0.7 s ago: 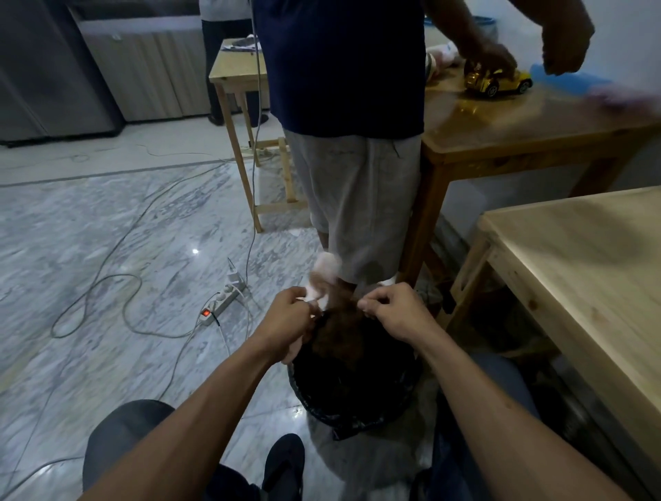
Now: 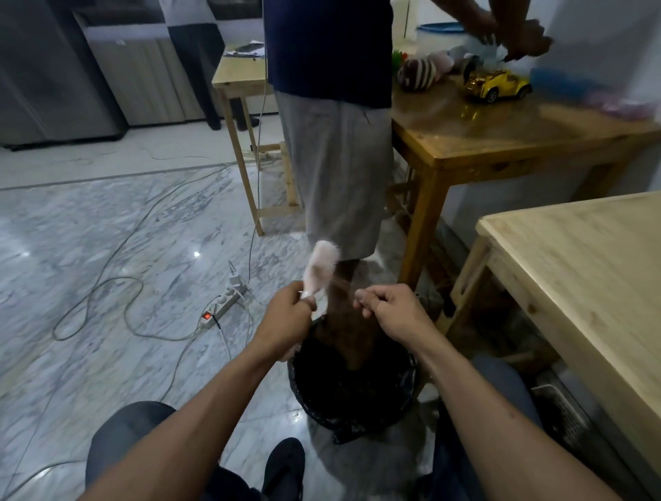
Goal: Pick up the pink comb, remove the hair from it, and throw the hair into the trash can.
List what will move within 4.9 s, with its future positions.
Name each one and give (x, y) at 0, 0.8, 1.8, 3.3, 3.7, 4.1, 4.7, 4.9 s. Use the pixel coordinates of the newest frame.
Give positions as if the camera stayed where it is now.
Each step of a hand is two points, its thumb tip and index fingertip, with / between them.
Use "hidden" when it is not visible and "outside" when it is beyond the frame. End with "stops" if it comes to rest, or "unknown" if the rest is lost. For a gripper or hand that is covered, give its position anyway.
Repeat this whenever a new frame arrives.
pink comb: (314, 281) (338, 286) (334, 292) (318, 312) (312, 314) (293, 300) (287, 291) (309, 290)
clump of brown hair: (349, 329) (344, 313) (353, 334) hidden hidden hidden hidden hidden
left hand: (309, 301)/(318, 294) (334, 305)/(329, 280) (323, 304)/(332, 291) (303, 316)/(308, 317) (294, 321)/(301, 320) (282, 307)/(284, 299) (274, 301)/(274, 295) (296, 298)/(297, 290)
right hand: (357, 288)/(357, 311) (353, 287)/(354, 296) (352, 300)/(352, 310) (344, 311)/(345, 311) (358, 315)/(357, 310) (370, 299)/(364, 305) (386, 296)/(379, 303) (375, 309)/(373, 291)

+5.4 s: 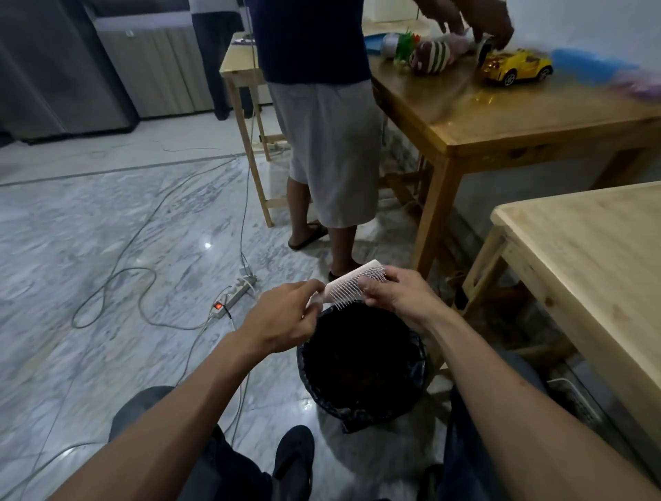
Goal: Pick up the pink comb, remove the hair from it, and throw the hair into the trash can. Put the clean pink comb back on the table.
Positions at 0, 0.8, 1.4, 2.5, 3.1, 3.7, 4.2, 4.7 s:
pink comb: (337, 291) (291, 286) (314, 285) (365, 250) (539, 205) outside outside outside
left hand: (320, 300)/(325, 288) (276, 300)/(277, 287) (301, 295)/(302, 286) (353, 286)/(357, 261) (509, 249)/(502, 230) outside outside outside
right hand: (355, 283)/(357, 278) (375, 283)/(370, 289) (381, 286)/(369, 289) (395, 218)/(396, 222) (611, 160)/(596, 175) outside outside outside

